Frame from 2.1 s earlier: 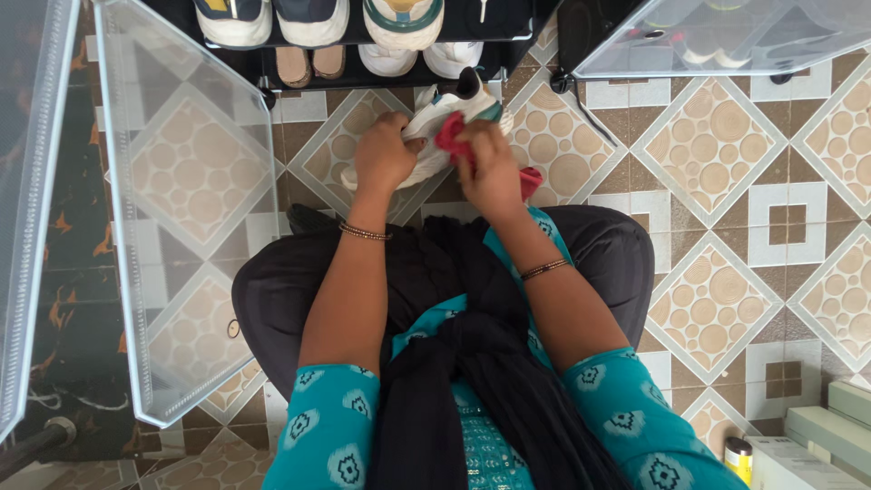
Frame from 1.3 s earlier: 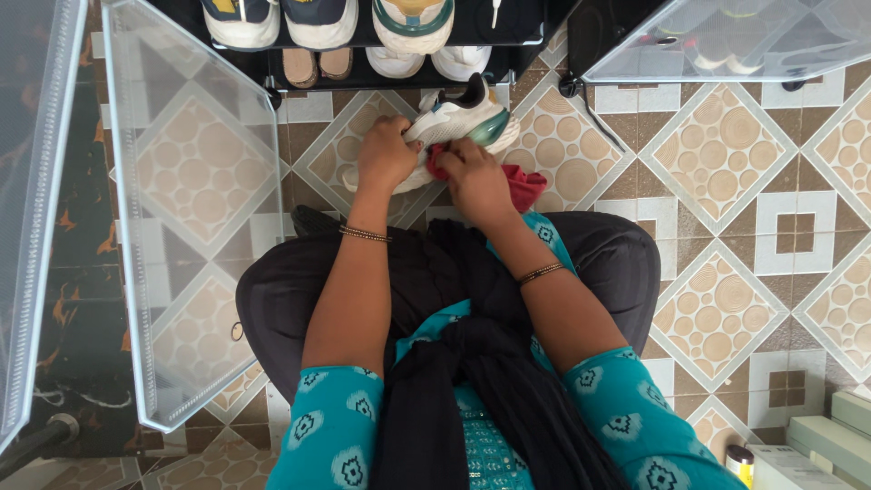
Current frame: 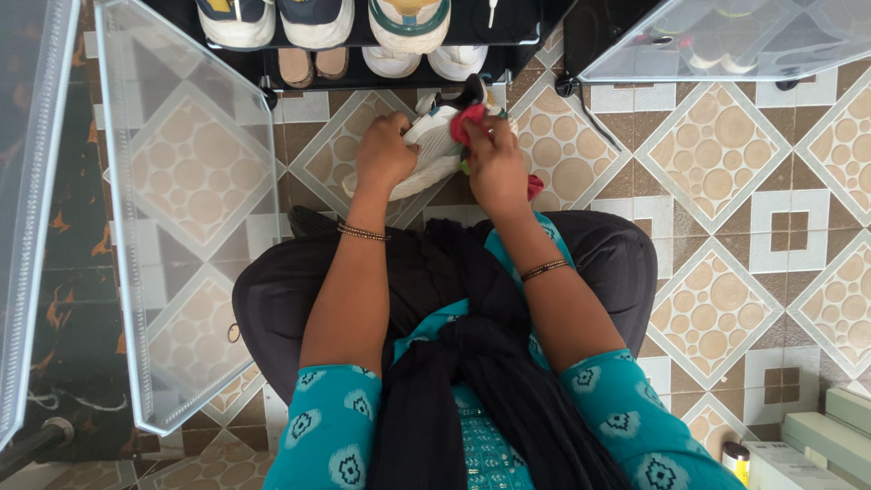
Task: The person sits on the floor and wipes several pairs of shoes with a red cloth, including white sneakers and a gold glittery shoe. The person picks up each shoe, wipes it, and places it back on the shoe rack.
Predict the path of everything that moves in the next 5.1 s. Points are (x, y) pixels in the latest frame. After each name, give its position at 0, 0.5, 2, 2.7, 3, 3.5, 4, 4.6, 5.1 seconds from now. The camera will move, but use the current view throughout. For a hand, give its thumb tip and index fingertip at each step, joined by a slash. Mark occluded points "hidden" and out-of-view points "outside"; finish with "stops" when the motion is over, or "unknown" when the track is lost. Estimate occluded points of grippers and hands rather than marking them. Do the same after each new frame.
white sneaker with green and yellow heel: (433, 142) (435, 141) (442, 145) (444, 151) (444, 151) (442, 152) (437, 145) (432, 137) (416, 129)
red cloth: (471, 128) (473, 138) (490, 135) (494, 125) (490, 125) (507, 135) (515, 165) (535, 170) (535, 170)
left hand: (417, 148)/(407, 133) (418, 147)/(406, 132) (436, 145)/(429, 104) (437, 152)/(440, 113) (438, 151)/(441, 114) (436, 151)/(444, 125) (433, 152)/(445, 144) (422, 148)/(426, 141) (429, 152)/(407, 146)
right hand: (476, 153)/(467, 121) (479, 158)/(472, 137) (503, 150)/(492, 129) (506, 137)/(500, 117) (505, 140)/(495, 116) (520, 141)/(516, 116) (531, 146)/(536, 128) (481, 132)/(483, 114) (479, 141)/(480, 115)

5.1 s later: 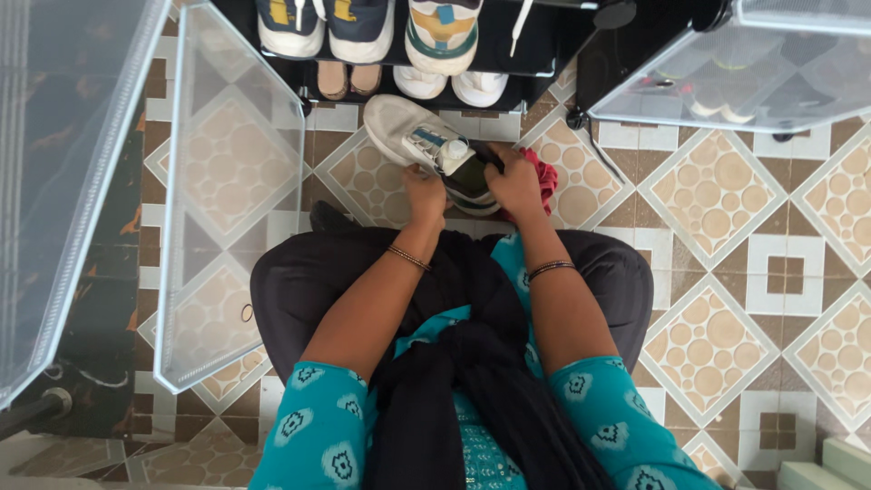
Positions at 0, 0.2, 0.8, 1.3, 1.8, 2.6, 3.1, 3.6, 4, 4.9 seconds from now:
white sneaker with green and yellow heel: (433, 150) (431, 152) (430, 160) (438, 160) (464, 170) (549, 141) (562, 87) (568, 57) (572, 45) (566, 41)
left hand: (442, 172)/(422, 166) (442, 169)/(422, 166) (435, 187)/(422, 175) (438, 195)/(427, 181) (458, 205)/(452, 184) (542, 202)/(523, 153) (549, 144)/(538, 88) (546, 101)/(535, 42) (544, 84)/(533, 25) (551, 56)/(528, 17)
right hand: (491, 166)/(494, 143) (490, 171)/(490, 146) (493, 183)/(492, 155) (508, 200)/(507, 168) (531, 227)/(535, 191) (586, 217)/(599, 190) (598, 155)/(605, 134) (601, 107)/(612, 87) (601, 82)/(611, 62) (600, 61)/(623, 33)

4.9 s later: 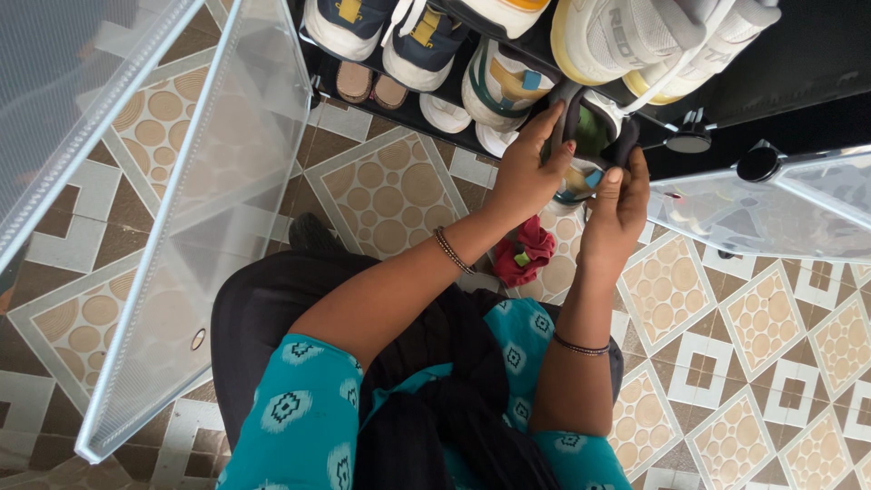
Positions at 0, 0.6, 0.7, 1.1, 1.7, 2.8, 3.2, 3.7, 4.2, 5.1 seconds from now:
white sneaker with green and yellow heel: (588, 139) (589, 142) (589, 144) (589, 142) (585, 135) (581, 124) (582, 119) (580, 122) (579, 122) (568, 136)
left hand: (570, 146)/(560, 103) (563, 179)/(546, 139) (563, 192)/(541, 152) (563, 206)/(538, 163) (557, 193)/(538, 148) (553, 168)/(538, 120) (554, 165)/(540, 116) (555, 165)/(541, 115) (551, 165)/(538, 114) (514, 186)/(509, 159)
right hand: (615, 171)/(634, 149) (568, 190)/(633, 157) (571, 190)/(626, 156) (575, 189)/(618, 161) (573, 176)/(616, 151) (576, 144)/(620, 120) (577, 139)/(621, 114) (573, 140)/(616, 115) (573, 140)/(619, 114) (555, 196)/(595, 184)

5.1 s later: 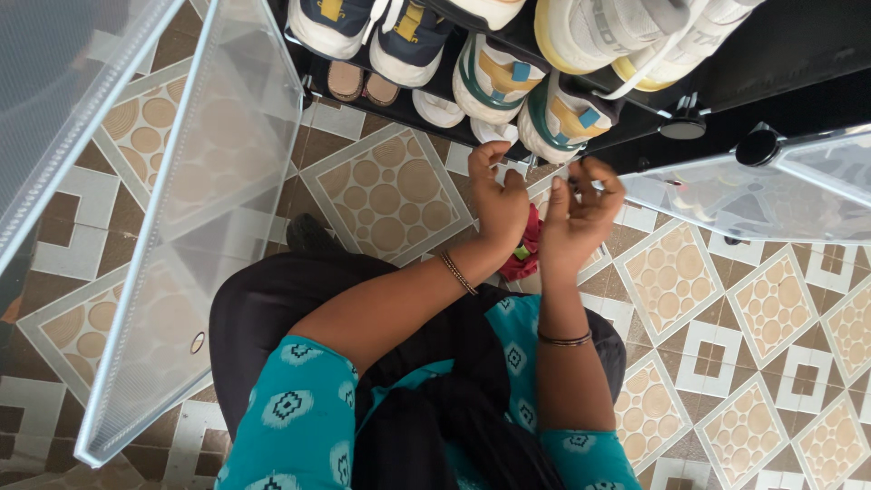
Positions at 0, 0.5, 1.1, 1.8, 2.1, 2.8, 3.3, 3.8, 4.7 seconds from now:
white and lavender laced sneaker: (494, 132) (494, 132) (496, 134) (495, 143) (495, 145) stops
left hand: (511, 174)/(505, 147) (491, 168)/(485, 145) (490, 143)/(478, 110) (500, 147)/(493, 138) (500, 149)/(496, 142) (497, 158)/(502, 133) (495, 158)/(496, 129) (491, 161)/(493, 124) (490, 161)/(483, 119)
right hand: (553, 182)/(593, 168) (515, 180)/(529, 168) (504, 160)/(524, 149) (496, 165)/(511, 142) (501, 163)/(510, 137) (493, 171)/(509, 139) (499, 167)/(506, 151) (497, 167)/(506, 142) (497, 180)/(518, 143)

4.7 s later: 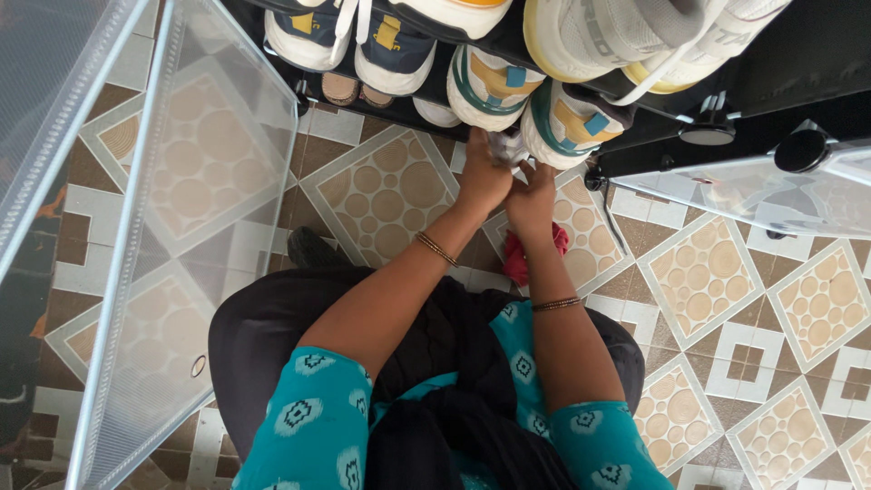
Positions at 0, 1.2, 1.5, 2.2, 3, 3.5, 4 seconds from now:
white and lavender laced sneaker: (508, 148) (505, 163) (501, 167) (501, 182) (494, 223) (427, 195) (374, 183)
left hand: (503, 160)/(494, 116) (503, 146)/(495, 123) (498, 162)/(485, 139) (492, 211)/(488, 195) (489, 266)/(469, 240) (445, 244)/(423, 226) (409, 229)/(385, 217)
right hand: (511, 179)/(533, 140) (520, 162)/(523, 146) (516, 180)/(515, 162) (510, 229)/(507, 210) (512, 287)/(505, 267) (469, 256)/(457, 239) (427, 235)/(415, 222)

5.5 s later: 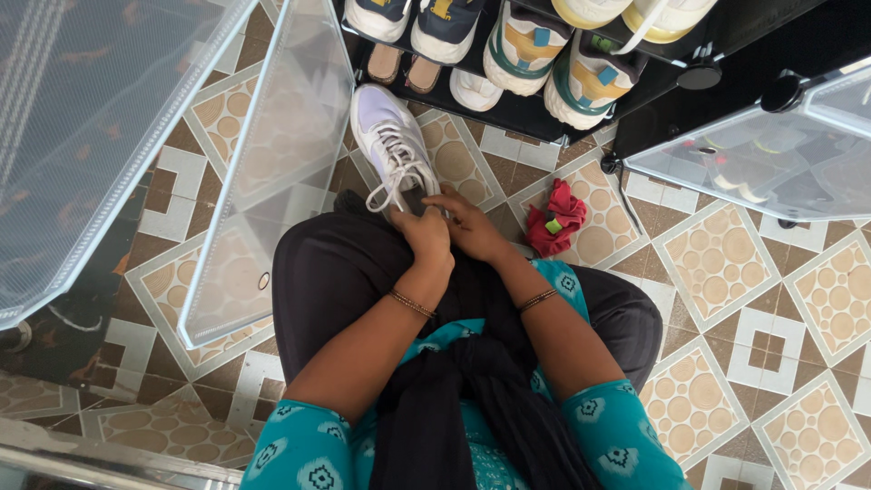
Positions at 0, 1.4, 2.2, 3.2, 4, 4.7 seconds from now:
white and lavender laced sneaker: (475, 90) (475, 90) (475, 90) hidden hidden (499, 115)
left hand: (434, 208)/(396, 199) (456, 173)/(407, 144) (462, 116)/(440, 89) (472, 98)/(466, 85) (483, 101)/(470, 77) (485, 137)/(474, 98)
right hand: (442, 222)/(426, 199) (465, 187)/(456, 165) (492, 135)/(504, 112) (482, 120)/(484, 108) (492, 127)/(498, 112) (503, 147)/(526, 107)

